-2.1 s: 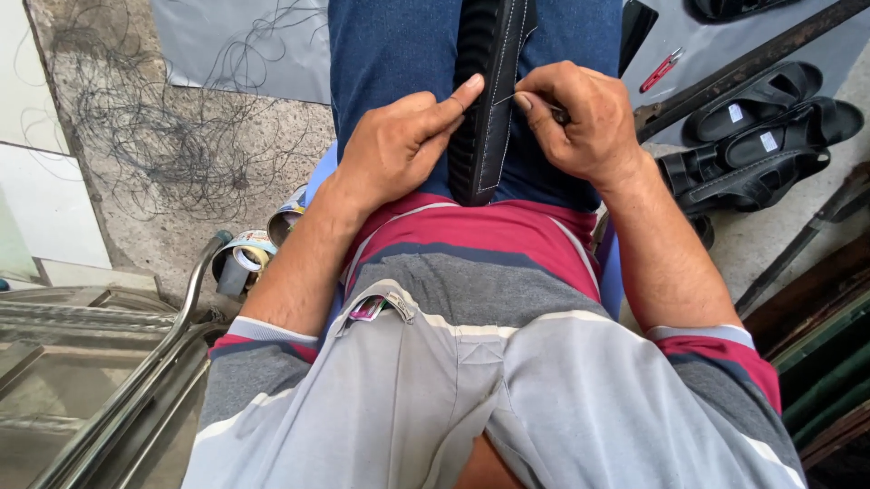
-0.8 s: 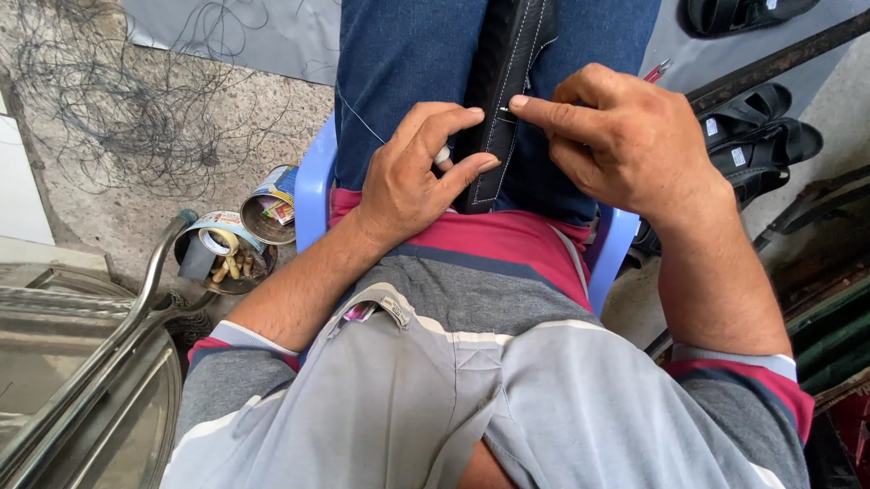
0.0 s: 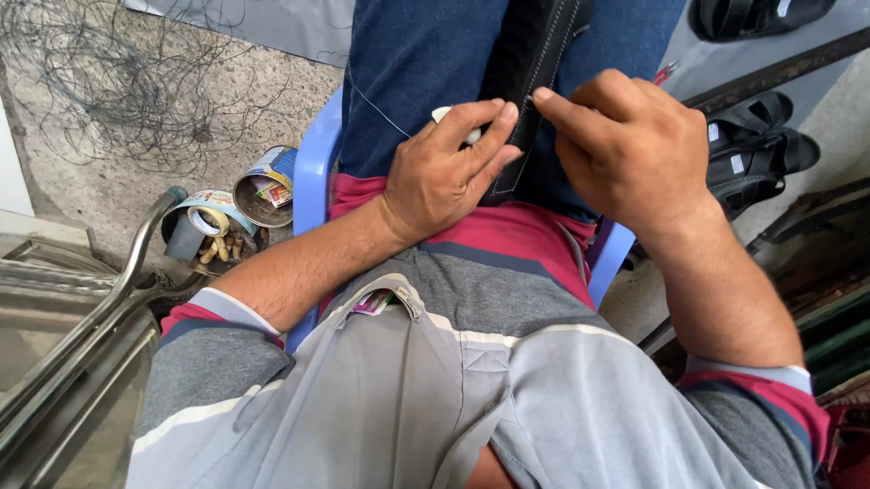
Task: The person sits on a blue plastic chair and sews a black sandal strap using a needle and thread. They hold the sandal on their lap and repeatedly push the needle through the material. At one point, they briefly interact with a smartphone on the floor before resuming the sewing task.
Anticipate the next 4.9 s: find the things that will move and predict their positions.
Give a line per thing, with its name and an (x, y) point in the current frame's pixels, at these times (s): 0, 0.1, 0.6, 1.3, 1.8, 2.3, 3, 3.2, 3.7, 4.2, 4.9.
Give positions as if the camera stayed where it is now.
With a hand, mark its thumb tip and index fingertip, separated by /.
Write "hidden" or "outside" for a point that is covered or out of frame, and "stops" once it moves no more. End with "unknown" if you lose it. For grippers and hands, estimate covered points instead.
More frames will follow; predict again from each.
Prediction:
black sandal with white stitching: (527, 84) (535, 83) (537, 78) (533, 44) (513, 59) (503, 75) (515, 70) (510, 71) (510, 72) (513, 72) (516, 64)
wooden-handled stitching awl: (555, 110) (554, 109) (549, 102) (537, 74) (521, 85) (546, 118) (615, 116) (621, 100) (607, 90) (606, 102) hidden
white sewing thread: (378, 109) (378, 109) (378, 109) (457, 80) (452, 72) (514, 107) (568, 94) (557, 110) (558, 84) (541, 108) (544, 127)
left hand: (514, 149)/(513, 112) (512, 149)/(513, 114) (515, 148)/(518, 108) (384, 106)/(375, 109) (433, 67)/(432, 17) (466, 106)/(534, 42) (545, 115)/(558, 96) (538, 106)/(547, 90) (547, 105)/(556, 85) (529, 92)/(534, 89) (512, 144)/(516, 137)
right hand: (568, 106)/(537, 92) (573, 112)/(543, 97) (552, 96)/(541, 95) (541, 87)/(527, 71) (521, 92)/(510, 70) (566, 151)/(535, 93) (564, 134)/(585, 52) (570, 93)/(575, 94) (559, 90)/(568, 92) (564, 97)/(553, 99) (640, 133)/(649, 150)

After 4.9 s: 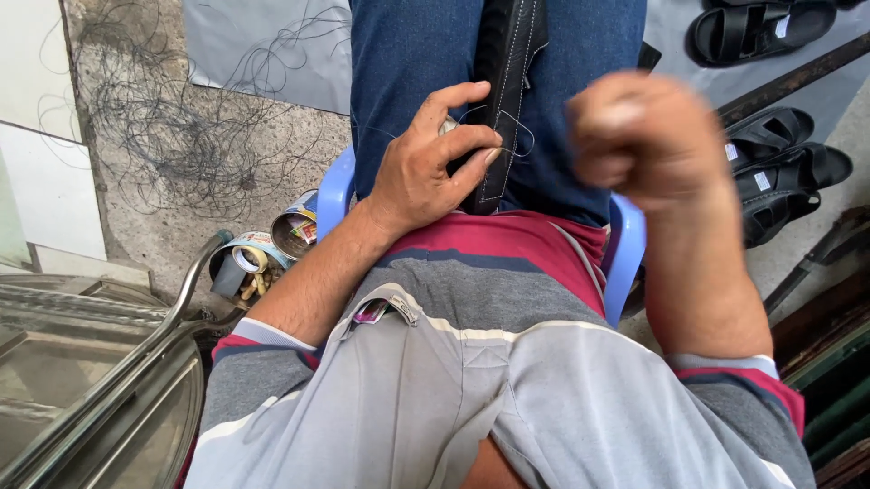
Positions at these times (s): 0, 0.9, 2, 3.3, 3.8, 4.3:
black sandal with white stitching: (504, 92) (501, 87) (472, 76) stops
wooden-handled stitching awl: hidden (550, 106) hidden (653, 63) (655, 69) (655, 81)
white sewing thread: (517, 133) (501, 101) (532, 131) (526, 141) stops
left hand: (492, 151)/(494, 144) (433, 222)/(455, 241) (279, 49)/(300, 74) outside stops
right hand: (596, 126)/(610, 143) (513, 96)/(517, 86) (739, 30)/(716, 25) (613, 62)/(666, 61) (615, 64)/(667, 65) (623, 75)/(668, 76)

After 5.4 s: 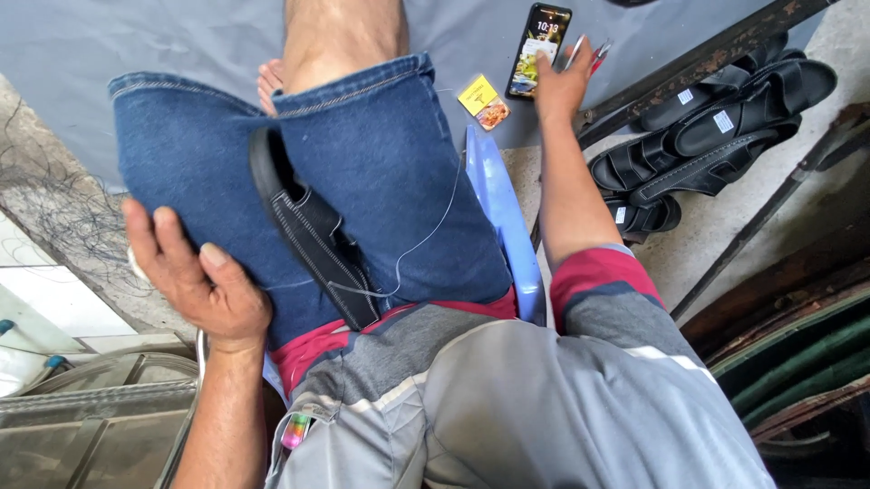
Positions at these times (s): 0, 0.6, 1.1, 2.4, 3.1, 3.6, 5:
black sandal with white stitching: (313, 228) (334, 234) (346, 235) (327, 251) (331, 244) (323, 263) (299, 309)
wooden-handled stitching awl: (572, 54) (373, 341) (329, 330) hidden (323, 303) (313, 321) (363, 330)
white sewing thread: (402, 258) (402, 258) (402, 258) (402, 258) (402, 258) (343, 277) (339, 282)
left hand: (206, 252)/(162, 217) (293, 349)/(255, 312) (317, 351)/(283, 339) (312, 345)/(279, 344) (323, 345)/(297, 334) (235, 413)/(247, 407) (283, 361)/(286, 349)
right hand: (541, 52)/(586, 38) (351, 354)/(345, 332) (343, 335)/(308, 324) (334, 325)/(296, 322) (333, 298)/(314, 304) (327, 321)/(301, 322) (328, 326)/(323, 316)

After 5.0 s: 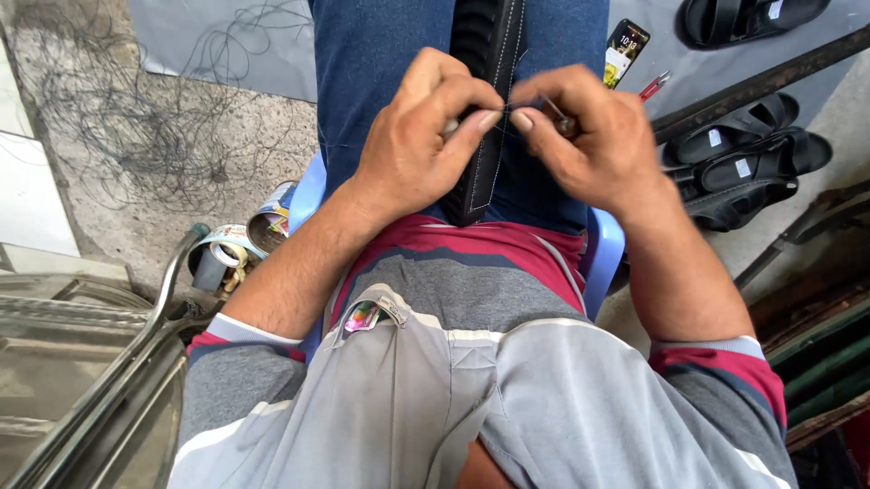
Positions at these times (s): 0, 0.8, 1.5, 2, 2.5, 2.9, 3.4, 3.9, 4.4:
wooden-handled stitching awl: (563, 121) (555, 117) (548, 114) (550, 137) (577, 109) (527, 106) (521, 107) (511, 102) (502, 96)
white sewing thread: (504, 109) (501, 129) (506, 115) (503, 113) (502, 114) (356, 143) stops
left hand: (491, 115)/(497, 104) (464, 154)/(470, 131) (437, 261)/(472, 272) (437, 134)/(475, 94) (318, 80)/(308, 97) (482, 154)/(474, 95) (476, 151)/(472, 112) (474, 151)/(473, 118) (490, 154)/(482, 114)
right hand: (520, 115)/(523, 99) (852, 4)/(802, 47) (507, 98)/(515, 90) (514, 114)/(509, 111) (567, 129)/(557, 73) (551, 109)/(507, 90) (552, 112)/(503, 89) (538, 111)/(495, 93) (513, 92)/(507, 91)

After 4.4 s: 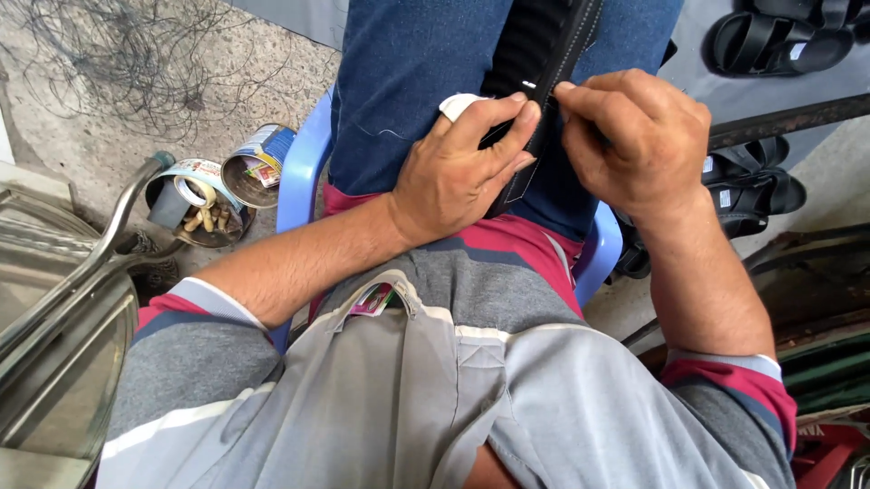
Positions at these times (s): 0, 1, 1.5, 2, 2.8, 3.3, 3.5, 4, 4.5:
black sandal with white stitching: (537, 84) (537, 94) (537, 101) (547, 104) (550, 106) (545, 94) (545, 97) (543, 102) (539, 105)
wooden-handled stitching awl: (560, 95) (555, 109) (590, 124) (626, 138) outside (607, 123) (606, 136) (615, 140) (584, 111)
white sewing thread: (389, 133) (514, 102) (571, 137) (567, 118) (558, 125) (568, 119) (560, 98) (557, 112) (515, 101)
left hand: (527, 152)/(535, 110) (500, 121)/(511, 67) (527, 138)/(572, 65) (554, 116)/(564, 102) (502, 141)/(530, 91) (469, 301)/(496, 303) (513, 203)/(540, 113) (490, 137)/(521, 77) (513, 138)/(529, 57)
right hand: (572, 93)/(569, 92) (555, 122)/(545, 94) (656, 152)/(630, 86) (578, 112)/(575, 108) (844, 23)/(869, 44) (567, 93)/(572, 86) (573, 108)/(568, 95) (565, 127)/(570, 103) (605, 121)/(567, 91)

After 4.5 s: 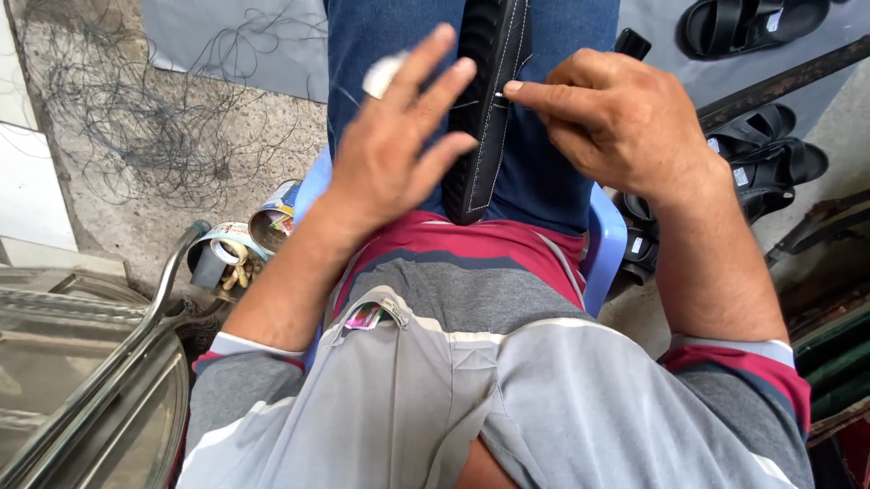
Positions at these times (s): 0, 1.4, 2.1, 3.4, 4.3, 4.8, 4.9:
wooden-handled stitching awl: (530, 102) hidden (512, 98) hidden (560, 137) (552, 112) (564, 100)
white sewing thread: (465, 105) (465, 105) (475, 111) (536, 115) (511, 129) (511, 119) (509, 116)
left hand: (473, 137)/(466, 65) (473, 144)/(468, 112) (469, 146)/(473, 112) (521, 126)/(520, 56) (494, 141)/(499, 132) (446, 122)/(455, 89) (453, 133)/(464, 130)
right hand: (552, 107)/(510, 88) (524, 97)/(497, 94) (517, 97)/(512, 85) (622, 124)/(572, 75) (523, 141)/(526, 142) (528, 103)/(530, 94) (528, 87)/(529, 79)

